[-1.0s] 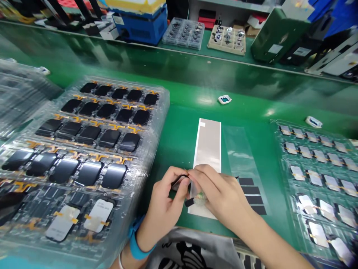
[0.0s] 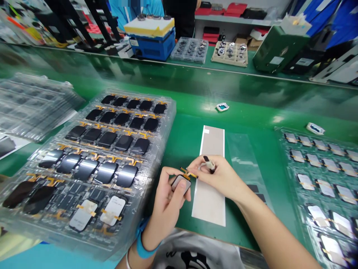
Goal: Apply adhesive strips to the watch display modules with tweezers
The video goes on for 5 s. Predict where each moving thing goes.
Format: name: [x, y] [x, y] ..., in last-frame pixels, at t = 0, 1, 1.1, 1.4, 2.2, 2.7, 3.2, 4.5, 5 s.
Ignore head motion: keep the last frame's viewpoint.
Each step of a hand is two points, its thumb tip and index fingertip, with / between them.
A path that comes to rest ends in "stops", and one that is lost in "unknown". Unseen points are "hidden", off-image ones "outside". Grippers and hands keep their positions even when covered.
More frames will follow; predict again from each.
watch display module with orange flex cable: [180, 183] [185, 186] [185, 186] [185, 184] [185, 183] [216, 220] hidden [219, 205] [225, 217]
black tweezers with taped handle: [209, 164] [214, 178] [214, 178] [213, 177] [212, 177] [266, 194] [267, 201] [272, 198] [272, 202]
left hand: [184, 178]/[182, 179] [187, 186]/[186, 181] [187, 186]/[187, 181] [187, 182]/[188, 182] [189, 182]/[187, 182] [215, 221]/[226, 218] [218, 216]/[224, 220] [218, 207]/[225, 200] [222, 218]/[230, 215]
right hand: [188, 168]/[190, 175] [189, 179]/[189, 185] [190, 179]/[189, 185] [192, 177]/[191, 184] [191, 177]/[191, 183] [270, 187]/[257, 190] [246, 194]/[252, 194] [257, 191]/[259, 193] [252, 193]/[251, 195]

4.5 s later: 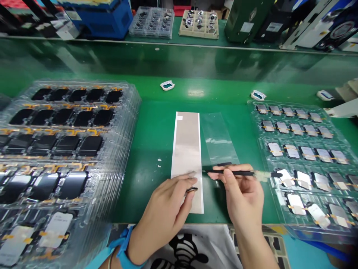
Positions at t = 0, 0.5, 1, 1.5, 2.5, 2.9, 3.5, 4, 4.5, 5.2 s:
watch display module with orange flex cable: [191, 191] [197, 201] [191, 194] [194, 196] hidden hidden hidden [183, 188] [183, 187] [176, 185]
black tweezers with taped handle: [241, 173] [240, 176] [241, 179] [238, 178] [238, 178] [236, 176] [244, 175] [232, 180] [230, 180] [247, 189]
small silver adhesive patch: hidden hidden hidden [200, 181] [200, 179] [199, 179] [207, 178] [185, 187] [186, 188] [177, 186]
left hand: [190, 192]/[197, 184] [194, 203]/[202, 198] [189, 196]/[196, 192] [191, 198]/[197, 194] [193, 208]/[197, 207] [199, 211]/[202, 205] [199, 202]/[203, 202] [179, 181]/[185, 183] [180, 180]/[184, 183] [177, 177]/[175, 180]
right hand: [226, 169]/[229, 170] [221, 172]/[222, 174] [220, 174]/[221, 176] [218, 175]/[219, 177] [218, 174]/[220, 176] [216, 171]/[217, 175] [233, 171]/[235, 174] [214, 178]/[219, 181] [214, 178]/[217, 181] [235, 183]/[239, 185]

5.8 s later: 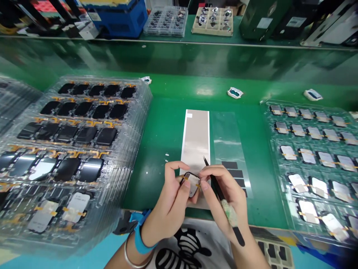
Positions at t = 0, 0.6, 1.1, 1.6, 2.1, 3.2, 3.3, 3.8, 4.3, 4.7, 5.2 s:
watch display module with orange flex cable: [191, 184] [196, 178] [212, 189] [230, 190] [231, 189] [197, 176] [197, 175] [198, 172] [199, 170] stops
black tweezers with taped handle: [222, 200] [284, 173] [277, 177] [286, 172] [286, 170] [266, 210] [263, 206] [259, 202] [257, 198] [256, 197] [256, 189]
left hand: [189, 176]/[187, 172] [196, 181]/[200, 178] [217, 191]/[218, 190] [226, 190]/[236, 189] [228, 188]/[235, 187] [199, 176]/[209, 147] [200, 175]/[208, 146] [201, 177]/[206, 147] [200, 175]/[205, 147] [199, 173]/[206, 147] [201, 175]/[204, 146]
right hand: [203, 180]/[201, 175] [254, 164]/[263, 167] [253, 170]/[258, 171] [257, 165]/[262, 166] [260, 163]/[262, 165] [231, 192]/[248, 198] [227, 190]/[245, 196] [226, 185]/[243, 190] [226, 184]/[242, 189] [227, 184]/[241, 187] [228, 179]/[240, 180]

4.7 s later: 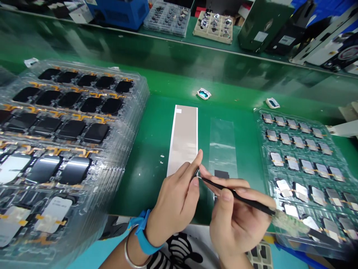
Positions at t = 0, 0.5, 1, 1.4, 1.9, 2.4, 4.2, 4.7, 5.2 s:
watch display module with orange flex cable: [196, 173] [196, 173] [195, 172] [195, 171] [195, 171] [195, 171] [10, 215] outside outside
black tweezers with taped handle: [255, 204] [254, 195] [252, 190] [253, 190] [253, 189] [251, 186] hidden hidden hidden
left hand: [196, 177]/[205, 150] [198, 179]/[203, 149] [197, 176]/[201, 148] [196, 176]/[202, 147] [196, 176]/[203, 149] [196, 176]/[202, 149] [7, 230]/[31, 202] outside [96, 246]/[103, 245]
right hand: [225, 189]/[240, 193] [226, 184]/[239, 186] [227, 182]/[238, 183] [227, 181]/[238, 183] [226, 181]/[238, 183] [227, 178]/[235, 179] unknown

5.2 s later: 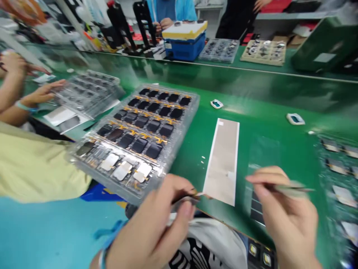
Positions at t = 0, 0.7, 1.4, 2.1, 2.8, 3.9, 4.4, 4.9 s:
watch display module with orange flex cable: [185, 200] [203, 165] [207, 166] [225, 174] [225, 178] [231, 174] stops
black tweezers with taped handle: hidden [219, 181] [238, 155] [254, 170] [291, 168] [289, 197] [287, 193] [286, 192]
left hand: [179, 191]/[184, 192] [208, 166]/[209, 169] [208, 168]/[206, 167] [219, 173]/[218, 174] [220, 179]/[221, 181] [223, 169]/[223, 172] [224, 172]/[226, 175] [225, 172]/[224, 176]

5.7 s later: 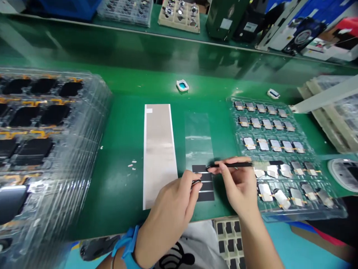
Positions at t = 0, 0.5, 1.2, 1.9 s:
watch display module with orange flex cable: [195, 182] [194, 181] [174, 183] [171, 178]
black tweezers with taped handle: [244, 164] [242, 163] [240, 207] [224, 200]
left hand: [197, 185]/[201, 182] [198, 184]/[199, 179] [178, 182]/[191, 162] [173, 182]/[181, 152]
right hand: [219, 163]/[226, 162] [220, 163]/[227, 162] [204, 190]/[218, 199] [193, 186]/[206, 191]

